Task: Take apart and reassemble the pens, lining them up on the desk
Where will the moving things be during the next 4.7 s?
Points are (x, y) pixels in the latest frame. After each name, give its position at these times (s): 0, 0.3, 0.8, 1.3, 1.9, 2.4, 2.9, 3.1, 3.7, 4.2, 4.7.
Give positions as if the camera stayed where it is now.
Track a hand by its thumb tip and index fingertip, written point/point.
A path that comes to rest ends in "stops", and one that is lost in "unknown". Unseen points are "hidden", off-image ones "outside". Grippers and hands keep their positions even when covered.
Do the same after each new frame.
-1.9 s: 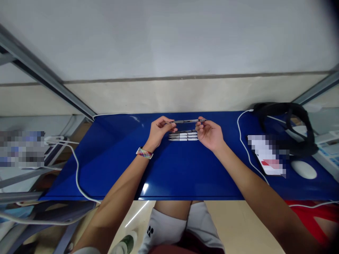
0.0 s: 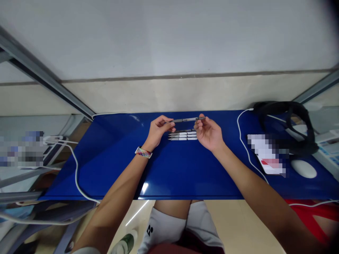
dark gray pen: (187, 120) (187, 119) (184, 124) (184, 128) stops
white pen with gray grip: (183, 139) (183, 139) (183, 139) (183, 139) (183, 139) (183, 139) (183, 139) (183, 139) (184, 142) (185, 128) (186, 123)
left hand: (175, 124)/(172, 122) (175, 123)/(171, 122) (175, 127)/(174, 125) (174, 129)/(176, 130) (173, 123)/(176, 125) (171, 120)/(176, 123) (171, 119)/(175, 124) (169, 118)/(175, 124) (171, 119)/(177, 126) (175, 122)/(178, 126) (173, 120)/(172, 130)
right hand: (203, 117)/(201, 116) (200, 119)/(200, 115) (196, 122)/(193, 121) (195, 127)/(191, 127) (195, 126)/(190, 124) (195, 125)/(189, 122) (194, 126)/(189, 125) (194, 127)/(187, 127) (184, 145)/(185, 143) (188, 131)/(188, 132) (194, 122)/(193, 121)

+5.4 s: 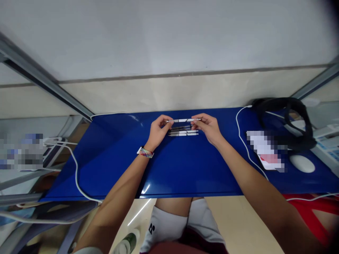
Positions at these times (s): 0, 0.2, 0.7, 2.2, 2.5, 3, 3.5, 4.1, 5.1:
white pen with gray grip: (184, 121) (184, 122) (184, 120) (190, 118) (190, 116) (191, 115) (192, 115) (192, 115) (180, 124)
left hand: (174, 122)/(173, 121) (169, 117)/(171, 129) (170, 118)/(172, 119) (169, 119)/(169, 117) (168, 117)/(167, 119) (166, 115)/(165, 120) (163, 113)/(163, 121) (161, 112)/(163, 122) (166, 115)/(163, 133)
right hand: (193, 120)/(193, 119) (192, 121)/(193, 119) (193, 120)/(193, 118) (202, 115)/(201, 115) (203, 116)/(202, 115) (205, 116)/(204, 113) (206, 116)/(204, 113) (206, 116)/(204, 113) (192, 125)/(189, 123)

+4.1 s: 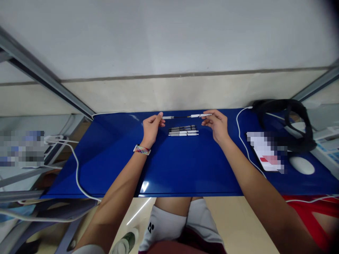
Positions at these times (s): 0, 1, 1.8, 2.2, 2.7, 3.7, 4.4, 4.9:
white pen with gray grip: (193, 116) (180, 124) (181, 122) (183, 120) stops
left hand: (162, 112)/(164, 122) (167, 115)/(163, 133) (169, 116)/(165, 122) (170, 118)/(167, 119) (170, 121)/(170, 118) (171, 119)/(171, 119) (173, 123)/(171, 122) (173, 122)/(173, 121)
right hand: (206, 116)/(205, 114) (192, 125)/(189, 123) (192, 123)/(190, 120) (193, 121)/(191, 118) stops

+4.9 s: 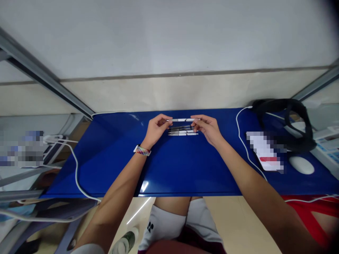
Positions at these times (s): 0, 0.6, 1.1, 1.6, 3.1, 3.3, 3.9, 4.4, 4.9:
right hand: (194, 120)/(192, 118) (194, 120)/(192, 118) (194, 121)/(192, 119) (202, 114)/(192, 113) (201, 117)/(197, 112) stops

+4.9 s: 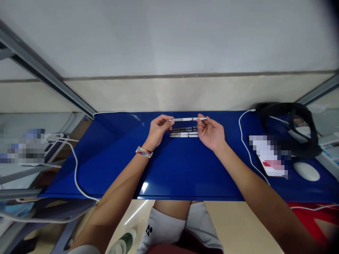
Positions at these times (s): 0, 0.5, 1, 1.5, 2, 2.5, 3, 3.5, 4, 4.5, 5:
white pen with gray grip: (187, 119) (187, 119) (187, 119) (187, 119) (187, 120) (188, 120) (188, 119) (186, 118) (185, 121) (184, 125) (184, 126)
left hand: (175, 122)/(173, 119) (176, 123)/(174, 120) (175, 123)/(173, 120) (176, 123)/(173, 121) (175, 123)/(173, 121) (176, 123)/(173, 122) (176, 124)/(173, 122) (174, 122)/(172, 119) (174, 121)/(174, 119) (172, 123)/(173, 124) (173, 126)/(174, 127)
right hand: (204, 117)/(202, 115) (205, 117)/(203, 114) (204, 117)/(202, 114) (204, 118)/(203, 115) (205, 118)/(202, 115) (205, 119)/(202, 116) (205, 118)/(202, 115) (203, 117)/(198, 113) (198, 120)/(196, 118) (199, 128)/(188, 124) (199, 129)/(188, 125)

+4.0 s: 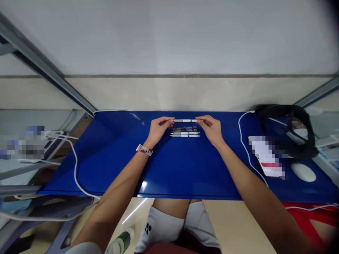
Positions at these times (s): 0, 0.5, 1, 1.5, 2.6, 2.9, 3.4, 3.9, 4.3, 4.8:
white pen with gray grip: (185, 135) (185, 135) (185, 135) (185, 135) (185, 135) (185, 135) (185, 137) (186, 137) (187, 130) (187, 123)
left hand: (174, 120)/(175, 119) (172, 123)/(173, 124) (173, 126)/(174, 127) (171, 121)/(173, 122) (172, 118)/(177, 120) (174, 120)/(177, 122) (177, 123)/(179, 125) (177, 124)/(179, 125) (182, 126)/(183, 129) (179, 125)/(180, 128)
right hand: (198, 120)/(196, 118) (199, 129)/(189, 124) (199, 129)/(188, 125) (198, 125)/(192, 117) (191, 127)/(188, 125) (186, 135)/(184, 137) (186, 139)/(185, 139) (187, 139)/(186, 139) (190, 132)/(189, 132) (197, 120)/(196, 121)

